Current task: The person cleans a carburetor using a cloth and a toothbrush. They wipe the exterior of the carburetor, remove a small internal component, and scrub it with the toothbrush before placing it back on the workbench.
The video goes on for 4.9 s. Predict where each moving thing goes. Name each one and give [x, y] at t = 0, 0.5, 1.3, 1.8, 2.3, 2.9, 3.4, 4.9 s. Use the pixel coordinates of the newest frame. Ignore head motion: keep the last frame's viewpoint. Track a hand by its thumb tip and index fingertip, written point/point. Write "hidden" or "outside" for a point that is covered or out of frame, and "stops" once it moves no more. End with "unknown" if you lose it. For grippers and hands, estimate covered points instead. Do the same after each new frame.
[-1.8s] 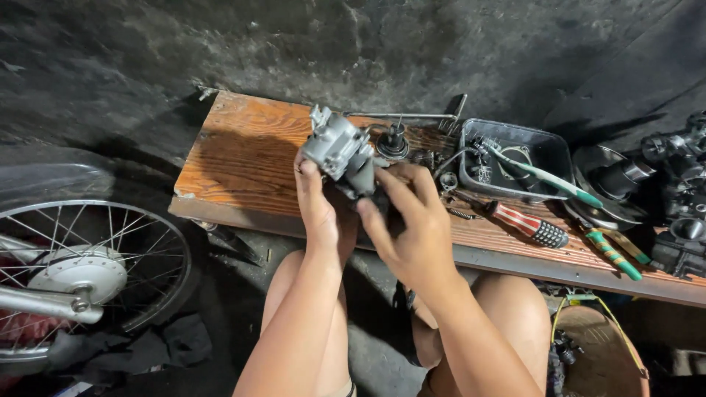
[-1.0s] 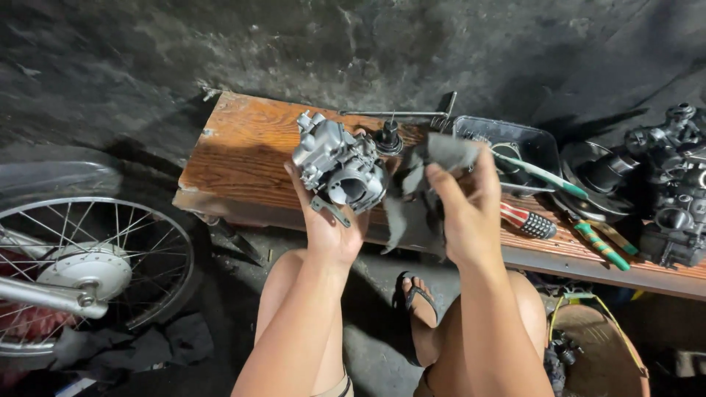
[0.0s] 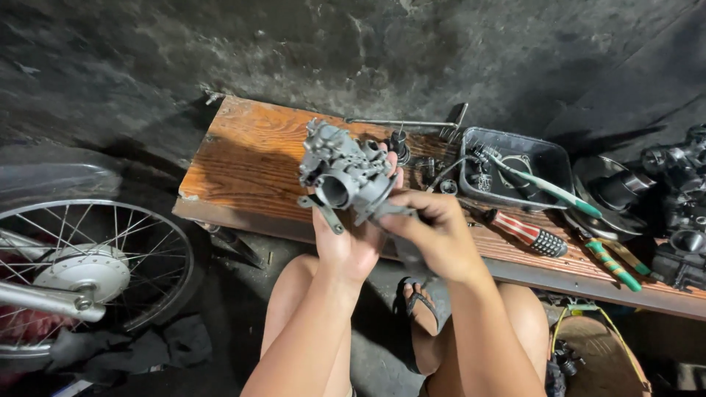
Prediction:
silver metal carburetor: [344, 171] [334, 175] [339, 170] [351, 165] [348, 168] [373, 174] [365, 173] [363, 174]
grey cloth rag: [395, 212] [391, 212] [438, 202] [440, 188] [457, 157] [464, 150] [433, 153] [294, 170]
left hand: [312, 175]/[361, 148] [310, 178]/[351, 151] [306, 175]/[349, 146] [311, 167]/[334, 146] [366, 186]/[314, 157] [396, 192]/[357, 144] [383, 204]/[345, 143] [300, 166]/[294, 159]
right hand: [378, 220]/[380, 223] [379, 213]/[384, 198] [439, 179]/[454, 162] [450, 185]/[488, 150] [464, 197]/[517, 138] [454, 201]/[521, 131] [430, 203]/[479, 131] [387, 211]/[393, 165]

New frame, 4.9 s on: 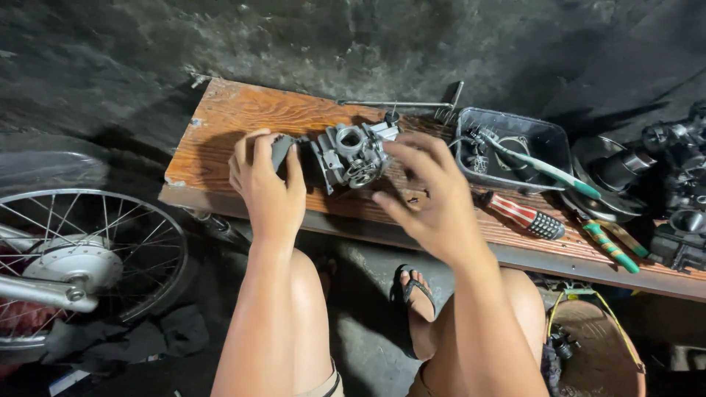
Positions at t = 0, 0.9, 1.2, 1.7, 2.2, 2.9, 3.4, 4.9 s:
silver metal carburetor: [353, 154] [359, 142] [362, 144] [365, 144] [365, 152] [351, 152] [347, 150] [381, 160]
grey cloth rag: [284, 152] [332, 172] [349, 179] [290, 150] [278, 167] [274, 167] [274, 167] [284, 171]
small black-headed screw with spring: hidden hidden hidden hidden hidden hidden [455, 202] [399, 152]
left hand: [289, 148]/[283, 141] [355, 167]/[346, 159] [366, 180]/[357, 159] [297, 146]/[289, 131] [374, 190]/[345, 122] [376, 162]/[324, 146] [348, 141]/[317, 134] [289, 177]/[276, 173]
right hand: [379, 192]/[384, 144] [378, 148]/[384, 129] [383, 150]/[390, 129] [395, 149]/[395, 126] [381, 162]/[383, 129] [460, 188]/[448, 172] [443, 136]/[441, 131] [394, 158]/[401, 144]

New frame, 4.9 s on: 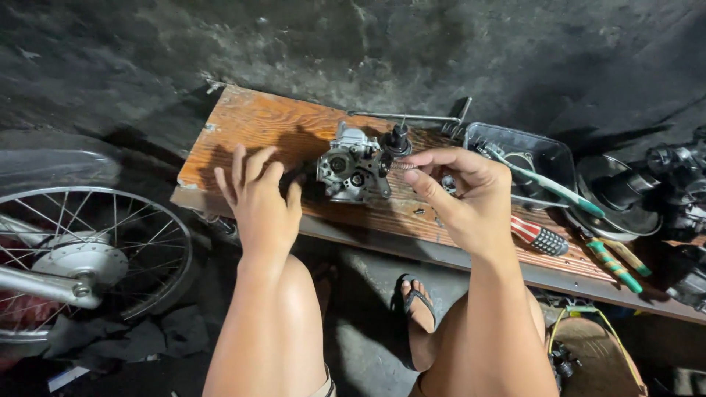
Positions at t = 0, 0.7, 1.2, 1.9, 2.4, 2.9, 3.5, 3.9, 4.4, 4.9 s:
grey cloth rag: [293, 179] [289, 154] [358, 160] [361, 151] [396, 135] [383, 140] [391, 152] [393, 153] [376, 146] [383, 152]
small black-headed screw with spring: [407, 165] [370, 163] [415, 139] [402, 149] [412, 149] [407, 150] [404, 153] [409, 153] [423, 149] [401, 154]
left hand: [297, 184]/[285, 180] [280, 163]/[281, 159] [352, 160]/[352, 145] [393, 156]/[361, 101] [404, 151]/[388, 126] [377, 138]/[370, 126] [382, 149]/[378, 139] [381, 141]/[375, 135] [376, 138]/[363, 110] [384, 146]/[384, 128]
right hand: [402, 171]/[409, 158] [385, 163]/[383, 154] [430, 145]/[431, 137] [403, 157]/[416, 150] [409, 156]/[421, 152] [407, 157]/[417, 150] [409, 163]/[408, 157] [410, 159]/[414, 153] [435, 155]/[435, 148] [401, 162]/[405, 159]

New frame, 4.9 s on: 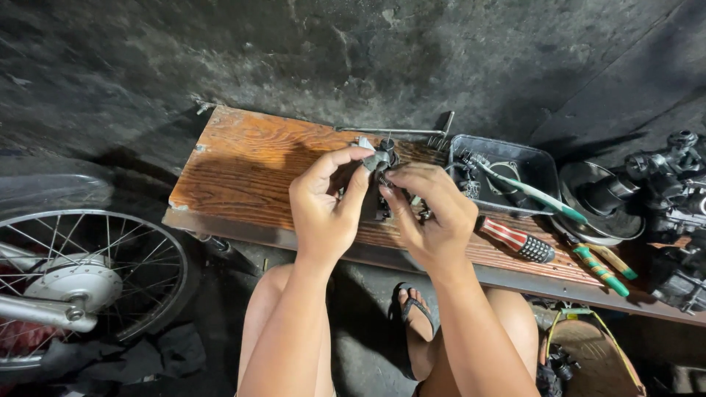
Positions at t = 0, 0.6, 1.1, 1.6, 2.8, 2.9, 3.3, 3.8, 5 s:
silver metal carburetor: [377, 193] [377, 193] [377, 193] [377, 193] [377, 193] [377, 193] [377, 193] [377, 193] [392, 189]
grey cloth rag: [366, 174] [372, 179] [365, 182] [376, 196] [370, 185] [376, 185] [381, 187] [335, 181] [289, 198]
small black-headed screw with spring: [385, 174] [390, 164] [397, 167] [396, 173] [407, 164] [405, 166] [412, 165] [427, 161] [423, 201]
left hand: [368, 167]/[368, 150] [384, 168]/[374, 145] [362, 155]/[354, 136] [391, 181]/[370, 158] [372, 163]/[367, 145] [392, 172]/[381, 150] [400, 178]/[388, 150] [317, 147]/[316, 133] [398, 228]/[369, 158]
right hand: [385, 182]/[389, 179] [395, 178]/[394, 172] [401, 173]/[409, 161] [403, 176]/[404, 163] [422, 170]/[410, 162] [421, 172]/[410, 163] [423, 170]/[410, 162] [448, 167]/[436, 158] [424, 203]/[437, 188]

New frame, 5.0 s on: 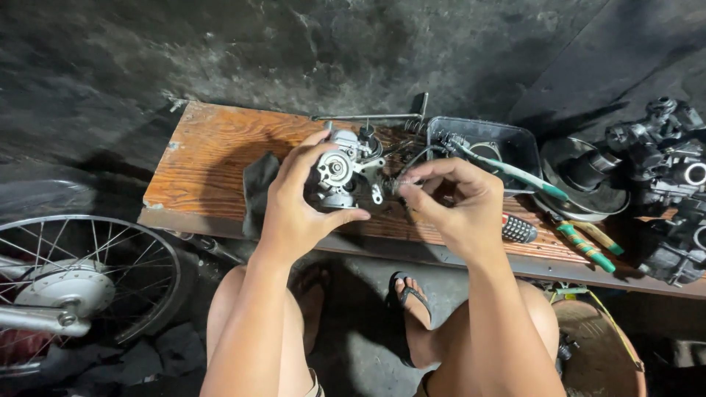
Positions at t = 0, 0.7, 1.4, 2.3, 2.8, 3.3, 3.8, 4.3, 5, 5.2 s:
small black-headed screw with spring: [395, 184] [363, 193] [350, 194] [361, 196] [363, 196] [362, 197] [356, 197] [357, 201] [361, 207] [361, 206]
left hand: [371, 213]/[335, 142] [373, 218]/[334, 154] [356, 217]/[333, 158] [360, 216]/[343, 158] [365, 217]/[344, 161] [352, 204]/[342, 162] [342, 197]/[337, 163] [344, 201]/[338, 168] stops
right hand: [395, 186]/[408, 169] [367, 192]/[364, 185] [356, 194]/[352, 187] [362, 197]/[365, 191] [364, 199]/[366, 194] [363, 197]/[365, 193] [363, 203]/[359, 192] [375, 197]/[384, 167] [368, 208]/[384, 168] [369, 208]/[385, 168]

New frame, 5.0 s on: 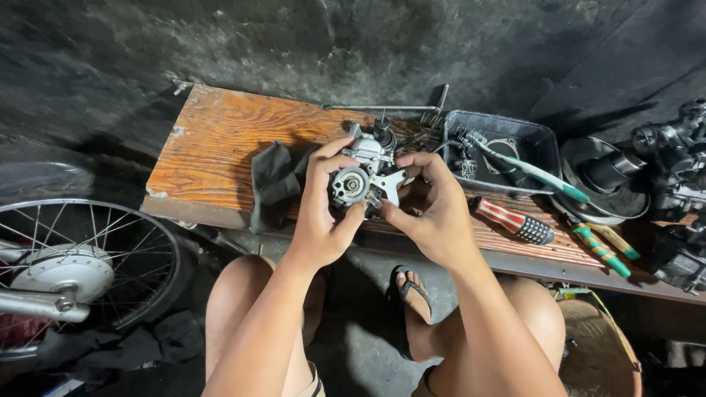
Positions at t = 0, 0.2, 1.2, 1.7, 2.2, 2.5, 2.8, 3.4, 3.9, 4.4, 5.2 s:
right hand: [383, 205]/[400, 163] [383, 204]/[401, 163] [382, 192]/[404, 166] [381, 192]/[399, 155] [381, 193]/[401, 155] [388, 199]/[400, 154] [396, 201]/[398, 152] [380, 206]/[400, 158] [380, 198]/[400, 157] [382, 195]/[403, 160] [476, 161]/[474, 146]

